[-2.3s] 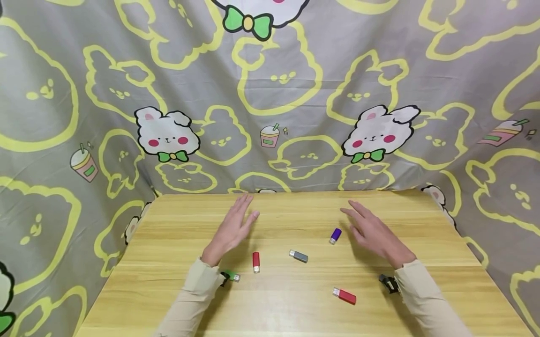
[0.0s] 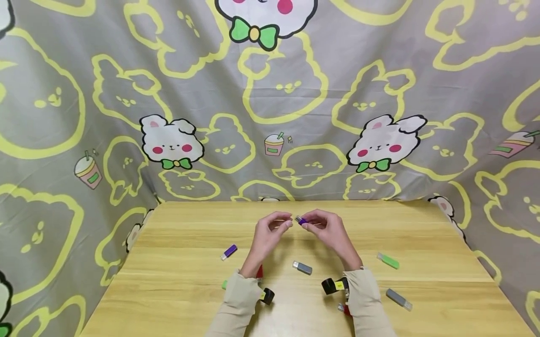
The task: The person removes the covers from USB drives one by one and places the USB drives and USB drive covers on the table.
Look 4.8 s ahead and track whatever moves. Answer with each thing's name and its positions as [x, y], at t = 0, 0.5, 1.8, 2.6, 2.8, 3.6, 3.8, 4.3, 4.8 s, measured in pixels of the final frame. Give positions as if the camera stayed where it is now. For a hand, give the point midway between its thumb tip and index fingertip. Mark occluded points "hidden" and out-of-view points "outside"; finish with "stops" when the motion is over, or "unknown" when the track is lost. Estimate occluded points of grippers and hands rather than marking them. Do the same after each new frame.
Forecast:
clear USB cover: [297, 218] [292, 223] [288, 224] [288, 224] [289, 223] [277, 220] stops
left hand: [292, 220] [294, 221] [290, 222] [290, 221] [291, 221] [277, 214] [277, 216] stops
right hand: [302, 224] [297, 228] [295, 230] [294, 230] [295, 230] [300, 232] [302, 228] [307, 215] [304, 212]

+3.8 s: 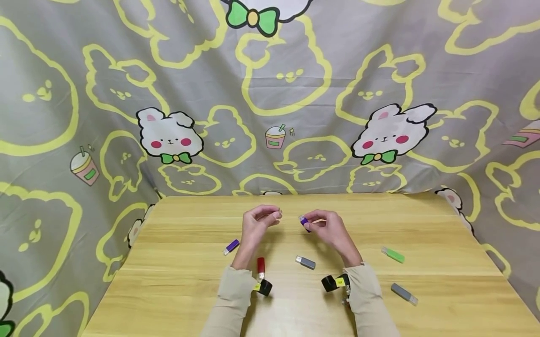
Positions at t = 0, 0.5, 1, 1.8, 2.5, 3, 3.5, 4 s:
purple USB drive: [305, 222] [307, 212] stops
clear USB cover: [278, 215] [280, 216] [280, 218] [278, 218] [278, 220] [288, 210] [294, 212] [294, 213]
left hand: [279, 211] [279, 215] [278, 215] [276, 216] [279, 219] [288, 211] [295, 211] [296, 211]
right hand: [305, 223] [309, 210] [306, 207] [308, 209] [322, 222] [329, 224] [345, 223] [351, 223]

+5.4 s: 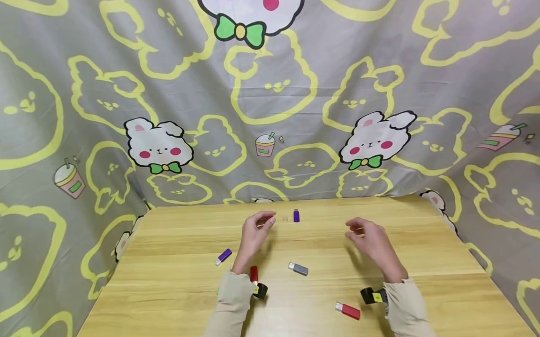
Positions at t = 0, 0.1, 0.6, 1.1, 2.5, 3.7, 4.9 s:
green USB drive: hidden hidden hidden [383, 257] [323, 220] [292, 225] [291, 227]
clear USB cover: [375, 253] [375, 253] [375, 253] [376, 254] [318, 217] [288, 221] [286, 225]
left hand: [275, 218] [276, 218] [277, 220] [276, 219] [283, 222] [288, 221] [288, 223]
right hand: [348, 232] [355, 234] [377, 252] [379, 257] [324, 221] [293, 225] [292, 228]

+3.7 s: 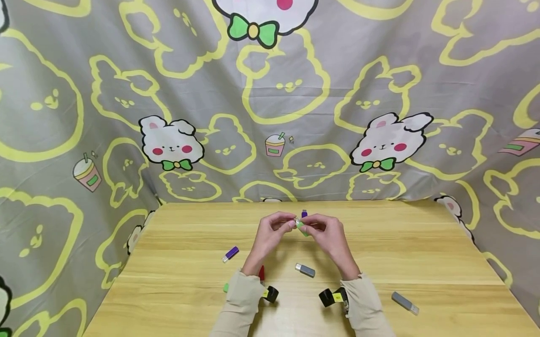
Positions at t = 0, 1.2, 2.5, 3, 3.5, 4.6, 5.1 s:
green USB drive: [300, 226] [299, 228] [328, 216] stops
clear USB cover: [296, 222] [294, 225] [284, 223] [285, 225] [286, 226] [291, 230] [312, 218]
left hand: [296, 222] [296, 223] [284, 222] [285, 224] [286, 225] [292, 228] [315, 218]
right hand: [301, 226] [300, 229] [331, 214] [332, 213] [332, 213] [346, 227] [363, 230]

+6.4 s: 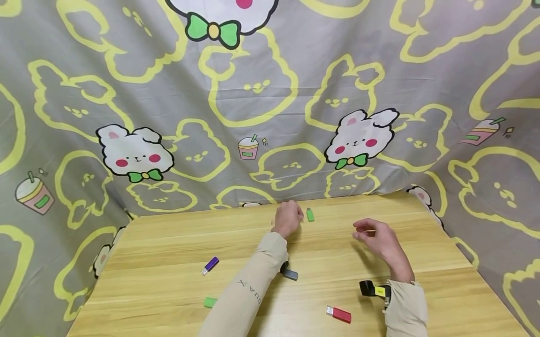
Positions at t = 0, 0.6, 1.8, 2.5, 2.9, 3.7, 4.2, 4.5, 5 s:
gray USB drive: hidden hidden [382, 292] [378, 290] [378, 289] [341, 250] [313, 224] [300, 219] [291, 220]
clear USB cover: hidden hidden [395, 300] hidden hidden [343, 262] [311, 232] [295, 226] [282, 226]
left hand: [302, 217] [286, 215] [264, 219] [263, 221] [261, 222] [264, 224] [271, 223] [273, 224] [278, 227]
right hand: [356, 232] [351, 232] [360, 252] [376, 293] [378, 294] [338, 253] [310, 220] [298, 215] [290, 219]

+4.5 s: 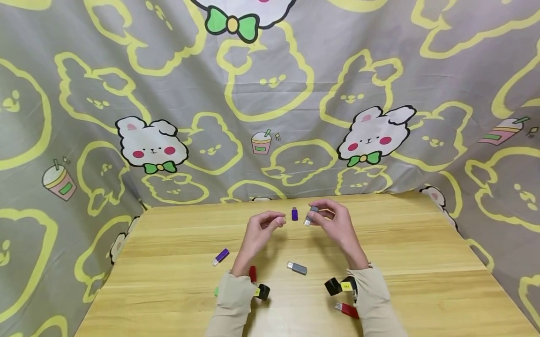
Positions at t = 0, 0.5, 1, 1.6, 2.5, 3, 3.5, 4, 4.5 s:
gray USB drive: [312, 214] [303, 216] [293, 221] [292, 225] [294, 226] [304, 223] [292, 223] [280, 213] [274, 212]
clear USB cover: [307, 222] [294, 221] [285, 222] [286, 223] [283, 219] [269, 219] [263, 218] [259, 216] [256, 215]
left hand: [284, 219] [289, 222] [288, 221] [288, 222] [281, 220] [271, 217] [264, 217] [260, 216] [258, 215]
right hand: [310, 211] [302, 214] [295, 222] [292, 226] [298, 227] [305, 225] [294, 226] [281, 214] [273, 209]

